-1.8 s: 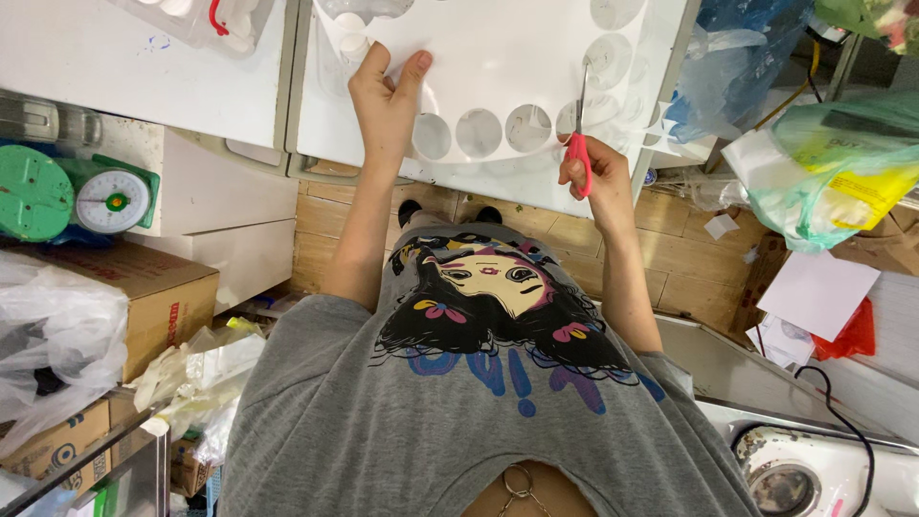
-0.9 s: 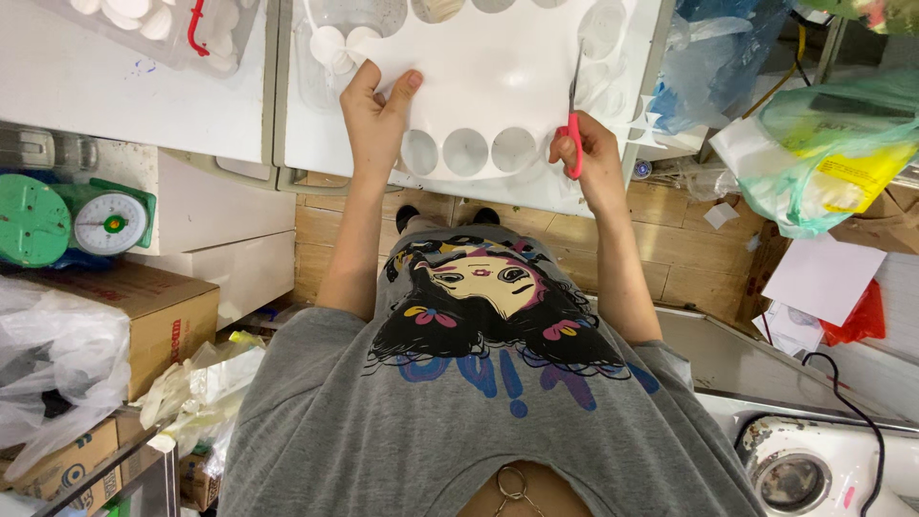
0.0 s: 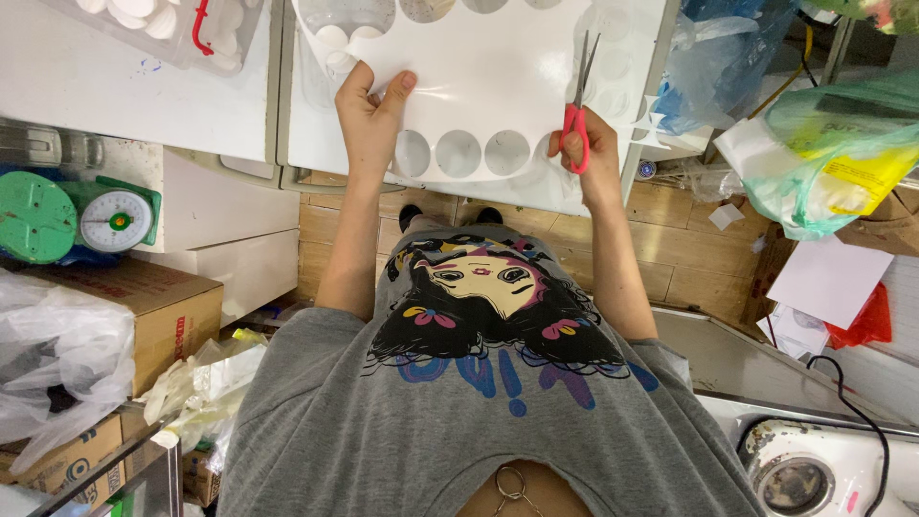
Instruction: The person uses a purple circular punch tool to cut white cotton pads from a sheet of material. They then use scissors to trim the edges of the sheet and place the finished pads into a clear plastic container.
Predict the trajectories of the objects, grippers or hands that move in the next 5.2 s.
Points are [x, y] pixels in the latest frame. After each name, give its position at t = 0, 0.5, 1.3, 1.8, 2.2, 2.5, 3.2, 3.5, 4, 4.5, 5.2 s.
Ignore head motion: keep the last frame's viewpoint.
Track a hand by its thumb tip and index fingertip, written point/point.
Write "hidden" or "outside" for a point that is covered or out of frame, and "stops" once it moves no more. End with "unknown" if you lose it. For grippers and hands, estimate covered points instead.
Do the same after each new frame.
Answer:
white sheet with punched holes: [471, 79] [485, 92] [526, 71] [518, 54] [503, 45] [516, 52] [514, 59] [506, 63] [513, 78] stops
red-handled scissors: [577, 109] [581, 98] [620, 120] [590, 152] [546, 178] [554, 149] [563, 129] [558, 124] [571, 106] [574, 102] [585, 77]
left hand: [414, 72]/[406, 71] [424, 91]/[416, 86] [426, 55]/[400, 25] [497, 92]/[478, 123] [460, 46]/[439, 78] [471, 53]/[447, 86] [476, 71]/[456, 97] [471, 75]/[445, 109] [479, 97]/[448, 128] [474, 97]/[444, 126] [483, 121]/[454, 142]
right hand: [568, 131]/[558, 131] [569, 114]/[564, 121] [578, 105]/[610, 106] [554, 119]/[582, 131] [522, 204]/[528, 188] [531, 172]/[529, 151] [540, 147]/[545, 155] [534, 145]/[532, 146] [556, 131]/[553, 124] [559, 123]/[556, 139] [567, 95]/[568, 108]

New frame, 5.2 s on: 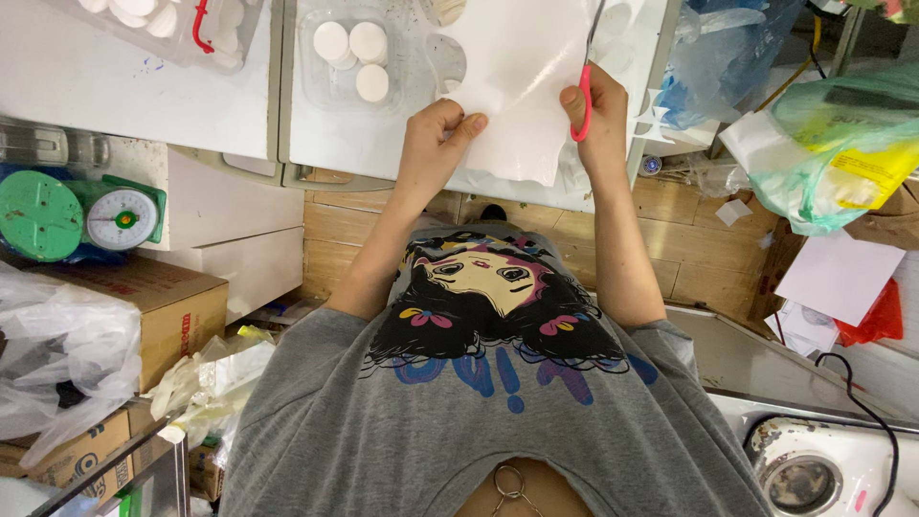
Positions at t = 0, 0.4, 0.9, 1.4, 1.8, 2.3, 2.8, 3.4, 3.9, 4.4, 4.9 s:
white sheet with punched holes: [517, 79] [517, 80] [532, 64] [528, 56] [526, 59] [471, 48] [471, 51] [476, 59] [474, 59] [491, 53] [469, 58]
red-handled scissors: [586, 72] [607, 66] [643, 74] [616, 114] [602, 133] [543, 143] [545, 138] [562, 111] [563, 106] [590, 93] [562, 104]
left hand: [483, 117]/[454, 138] [477, 121]/[450, 142] [436, 93]/[443, 88] [539, 102]/[559, 101] [525, 87]/[532, 107] [480, 58]/[487, 92] [481, 61]/[490, 94] [491, 82]/[504, 106] [487, 84]/[499, 101] [516, 102]/[514, 109] [512, 98]/[512, 107]
right hand: [567, 90]/[569, 103] [569, 77]/[577, 86] [586, 64]/[607, 73] [564, 88]/[582, 99] [548, 119]/[553, 111] [513, 166]/[521, 143] [519, 157]/[524, 144] [540, 136]/[538, 111] [532, 122]/[544, 125] [546, 100]/[558, 102] [548, 111]/[543, 100]

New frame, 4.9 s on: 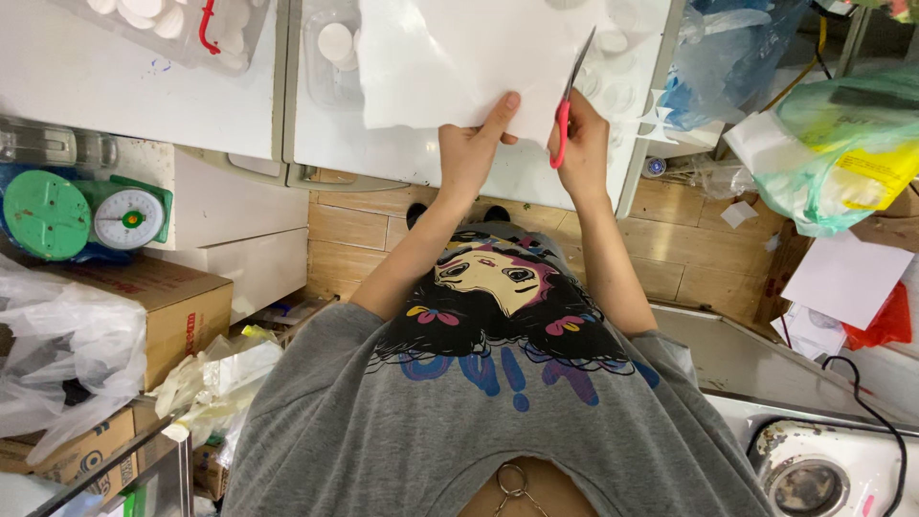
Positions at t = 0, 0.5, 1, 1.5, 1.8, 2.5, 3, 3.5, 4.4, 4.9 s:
white sheet with punched holes: [471, 57] [468, 72] [479, 49] [483, 47] [485, 56] [476, 55] [487, 70] [521, 62] [511, 65] [512, 70]
red-handled scissors: [564, 103] [568, 90] [581, 130] [585, 136] [588, 125] [588, 129] [580, 116] [607, 90] [566, 101] [570, 94]
left hand: [514, 98]/[514, 107] [518, 106]/[518, 120] [475, 95]/[464, 95] [473, 87]/[459, 78] [481, 103]/[468, 97] [472, 101]/[462, 91] [489, 125]/[483, 109] [508, 91]/[502, 70] [508, 87]/[483, 52] [511, 91]/[487, 58]
right hand: [550, 111]/[545, 100] [547, 94]/[550, 100] [572, 158]/[561, 143] [582, 165]/[565, 164] [579, 153]/[565, 150] [577, 163]/[569, 150] [560, 151]/[578, 146] [548, 98]/[570, 87] [561, 121]/[545, 100] [560, 114]/[547, 92]

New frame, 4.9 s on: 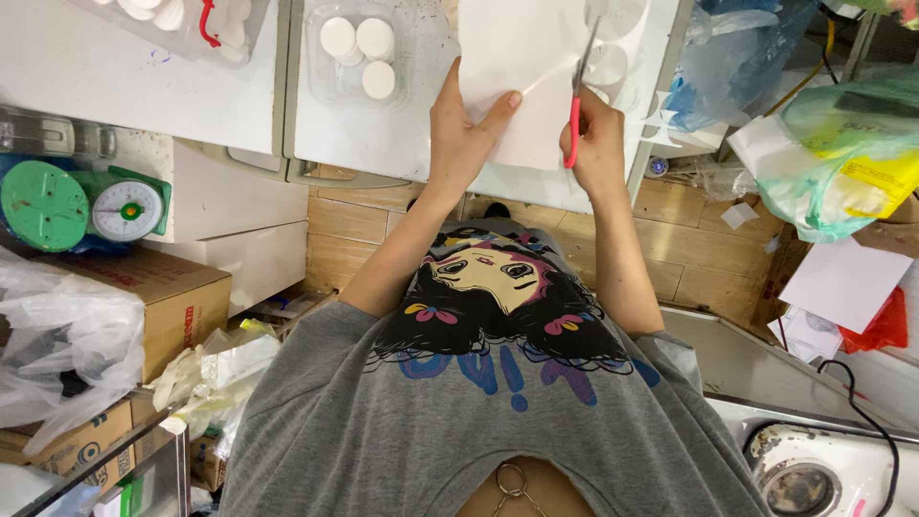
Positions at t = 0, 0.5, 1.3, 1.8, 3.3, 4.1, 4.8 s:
white sheet with punched holes: [517, 72] [510, 72] [510, 83] [508, 86] [577, 434] outside outside
red-handled scissors: [576, 98] [563, 123] [566, 82] [564, 57] [565, 79] stops
left hand: [516, 93]/[492, 59] [511, 94]/[489, 64] [514, 111]/[498, 90] [512, 120]/[495, 97] [566, 416]/[585, 408] outside outside
right hand: [565, 117]/[552, 94] [546, 111]/[544, 107] [540, 69]/[537, 61] [550, 78]/[562, 49] [557, 434]/[581, 440] outside outside

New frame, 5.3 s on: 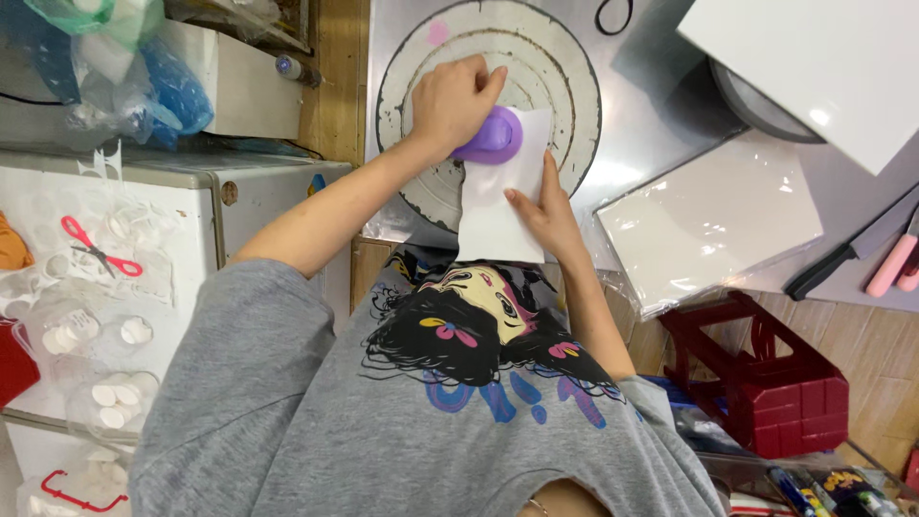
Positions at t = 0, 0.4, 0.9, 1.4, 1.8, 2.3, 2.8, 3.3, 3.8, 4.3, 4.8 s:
white sheet with punched holes: [505, 184] [507, 182] [531, 130] [516, 137] [518, 136] [546, 78] [529, 64] [533, 59] [610, 113] [548, 145] [581, 161]
purple circle punch: [488, 135] [487, 133] [480, 136] [482, 131] [486, 127] [481, 126] [483, 117] [483, 121] [452, 221] stops
left hand: [502, 74]/[482, 91] [481, 65]/[477, 77] [498, 61]/[482, 34] [484, 52]/[469, 30] [462, 67]/[467, 35] [492, 53]/[471, 5] [478, 57]/[466, 15] [502, 46]/outside [549, 96]/[566, 52] [515, 147]/[516, 142] [510, 135]/[504, 129]
right hand: [509, 193]/[543, 150] [509, 192]/[543, 144] [542, 164]/[581, 125] [522, 167]/[560, 117] [522, 167]/[557, 121] [550, 142]/[574, 114] [536, 128]/[560, 100] [548, 122]/[562, 100] [657, 102]/[665, 81] [581, 195]/[573, 163] [558, 196]/[564, 192]

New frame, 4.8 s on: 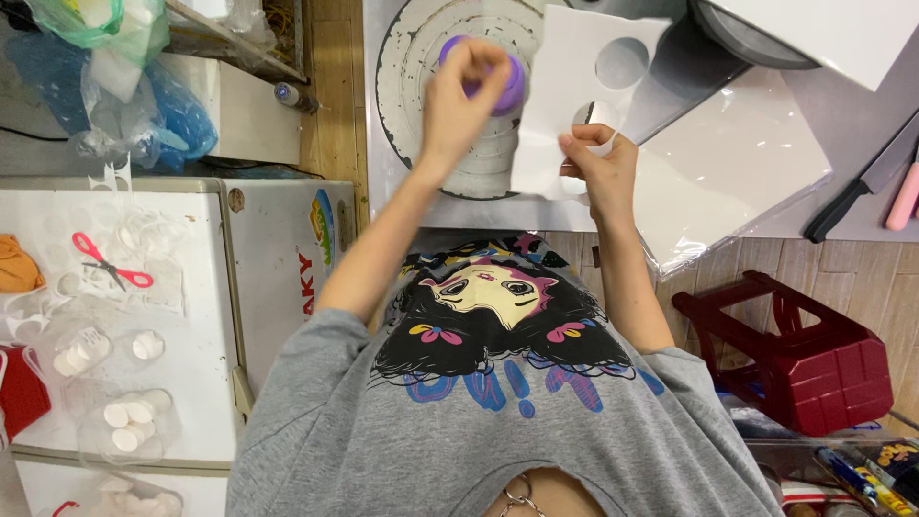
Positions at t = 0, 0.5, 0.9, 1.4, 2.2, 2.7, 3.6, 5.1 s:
white sheet with punched holes: [582, 98] [557, 101] [507, 120] [510, 117] [535, 111] [510, 97] [514, 95] [505, 37]
purple circle punch: [488, 75] [491, 72] [492, 70] [508, 29] [530, 26] [504, 22] outside outside
right hand: [563, 135]/[568, 134] [549, 136]/[555, 136] [509, 149]/[518, 147] [514, 149]/[520, 150] [538, 144]/[544, 145] [506, 113]/[519, 112] [511, 143]/[521, 123] [508, 110]/[532, 109]

